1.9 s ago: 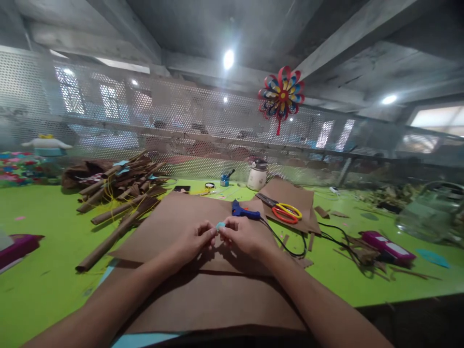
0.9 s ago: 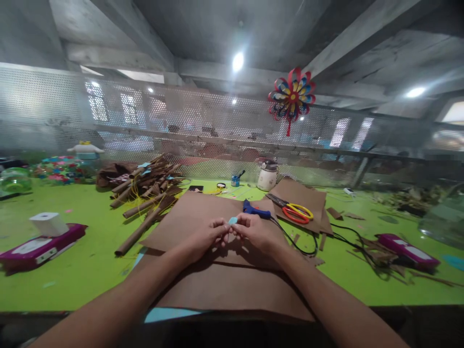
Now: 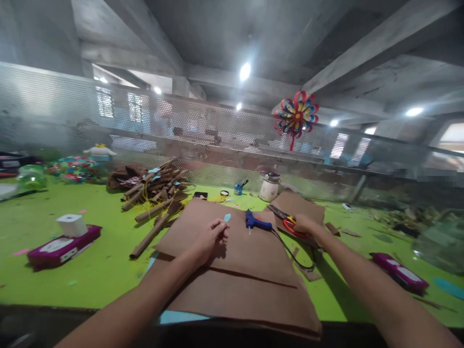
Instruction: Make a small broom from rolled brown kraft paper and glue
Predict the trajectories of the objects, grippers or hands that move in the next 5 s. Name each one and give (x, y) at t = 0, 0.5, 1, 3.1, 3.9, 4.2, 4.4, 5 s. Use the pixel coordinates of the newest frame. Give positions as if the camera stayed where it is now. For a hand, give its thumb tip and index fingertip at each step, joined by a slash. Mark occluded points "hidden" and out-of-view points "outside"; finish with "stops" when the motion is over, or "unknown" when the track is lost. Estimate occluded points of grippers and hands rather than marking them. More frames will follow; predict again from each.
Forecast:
small light blue paper cutout: (228, 217) (225, 217) (225, 216) (228, 214) (229, 217) (231, 219) (235, 223) (237, 228)
scissors with red and yellow handles: (288, 221) (289, 220) (300, 206) (255, 248) (256, 248) (261, 251) (260, 257) (260, 257)
left hand: (228, 223)/(228, 229) (225, 223)/(226, 228) (225, 222)/(226, 227) (227, 220)/(229, 229) (226, 219)/(231, 228) (229, 220)/(233, 230) (233, 225)/(236, 237) (238, 229)/(240, 241)
right hand: (293, 226)/(292, 224) (291, 223)/(288, 218) (296, 210)/(293, 200) (248, 251)/(244, 244) (258, 249)/(255, 242) (258, 241)/(257, 243) (243, 228)/(243, 237) (241, 233)/(239, 232)

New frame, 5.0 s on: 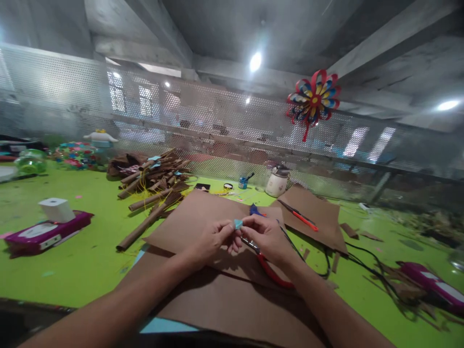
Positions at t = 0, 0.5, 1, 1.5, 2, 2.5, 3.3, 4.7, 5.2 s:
small light blue paper cutout: (238, 224) (240, 228) (237, 223) (239, 225) (240, 225) (242, 225) (241, 233) (237, 228) (237, 230)
left hand: (238, 225)/(240, 239) (242, 229)/(242, 240) (239, 226)/(237, 233) (237, 226)/(237, 232) (239, 226)/(240, 232) (241, 225)/(237, 233) (241, 237)/(242, 234) (238, 233)/(239, 233) (235, 225)/(238, 232)
right hand: (242, 230)/(239, 229) (242, 231)/(240, 230) (244, 229)/(240, 222) (244, 235)/(240, 229) (241, 234)/(239, 237) (242, 232)/(247, 238) (247, 225)/(248, 232) (242, 233)/(242, 237) (241, 233)/(240, 238)

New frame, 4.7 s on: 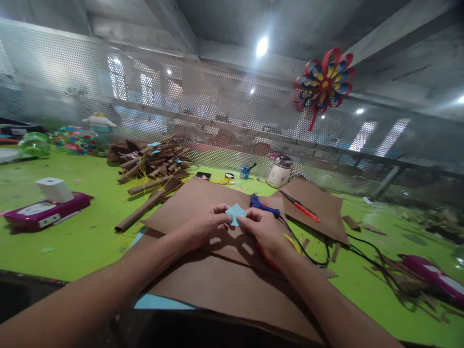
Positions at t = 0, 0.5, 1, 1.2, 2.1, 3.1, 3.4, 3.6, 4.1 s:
small light blue paper cutout: (236, 214) (235, 215) (236, 219) (234, 222) (234, 220) (225, 234) stops
brown paper broom with yellow string: (151, 203) (151, 203) (151, 203) (151, 203) (151, 203) (151, 203) (142, 188) (134, 173) (113, 135)
right hand: (240, 218)/(240, 223) (239, 218)/(238, 224) (248, 208)/(242, 221) (239, 215)/(240, 226) (238, 218)/(239, 228) (232, 233)/(232, 239) stops

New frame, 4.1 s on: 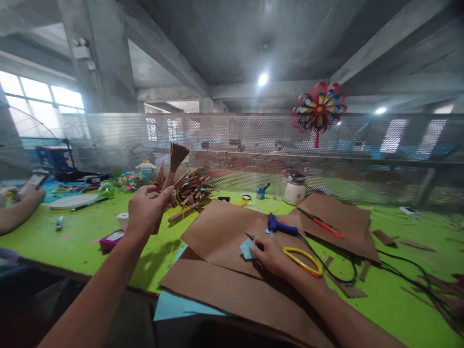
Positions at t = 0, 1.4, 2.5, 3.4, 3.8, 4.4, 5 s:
small light blue paper cutout: (248, 248) (255, 233) (243, 234) stops
brown paper broom with yellow string: (169, 181) (238, 210) (239, 212) (237, 215) (241, 215) stops
blue hot glue gun: (281, 226) (281, 226) (274, 221) (279, 209) (269, 215) stops
left hand: (174, 191)/(164, 189) (242, 219)/(244, 217) (250, 229)/(248, 223) (249, 228)/(244, 228) (251, 231)/(248, 230) stops
right hand: (253, 248)/(254, 254) (259, 238)/(259, 243) (277, 218)/(275, 220) (278, 216)/(273, 220) (269, 223)/(266, 230) (268, 225)/(267, 233) (268, 226)/(267, 234)

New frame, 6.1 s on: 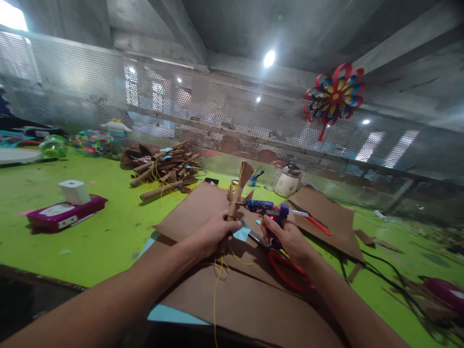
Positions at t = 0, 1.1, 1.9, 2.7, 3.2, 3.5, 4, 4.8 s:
small light blue paper cutout: (242, 233) (242, 233) (242, 233) (242, 233) (242, 233) (242, 233) (248, 217) (261, 199)
brown paper broom with yellow string: (234, 205) (233, 205) (235, 205) (229, 199) (229, 199) (229, 196) (234, 201) (243, 205)
blue hot glue gun: (268, 210) (268, 210) hidden (286, 206) (269, 214) (287, 220) stops
left hand: (246, 224)/(241, 221) (245, 223)/(240, 220) (245, 225)/(241, 221) (240, 217)/(236, 215) (239, 217)/(235, 214) (240, 215)/(237, 213) (234, 211)/(240, 215) (234, 200)/(252, 217)

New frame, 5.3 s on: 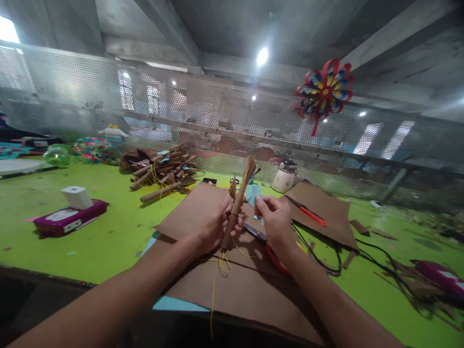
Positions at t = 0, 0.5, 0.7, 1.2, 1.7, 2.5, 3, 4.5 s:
small light blue paper cutout: (253, 194) (242, 203) (242, 203) (240, 203) (240, 204) (239, 204) (243, 204) (239, 188)
brown paper broom with yellow string: (238, 202) (242, 198) (243, 196) (244, 196) (244, 196) (243, 194) (247, 196) (234, 195)
left hand: (228, 199)/(245, 214) (239, 205)/(247, 220) (241, 208)/(246, 221) (240, 208)/(245, 221) (239, 209)/(245, 224) (238, 207)/(243, 222) (241, 209)/(245, 226) (232, 204)/(236, 208)
right hand: (258, 199)/(257, 209) (245, 207)/(248, 219) (245, 208)/(248, 219) (246, 207)/(248, 220) (248, 206)/(249, 220) (250, 205)/(249, 220) (245, 207)/(249, 227) (248, 212)/(249, 226)

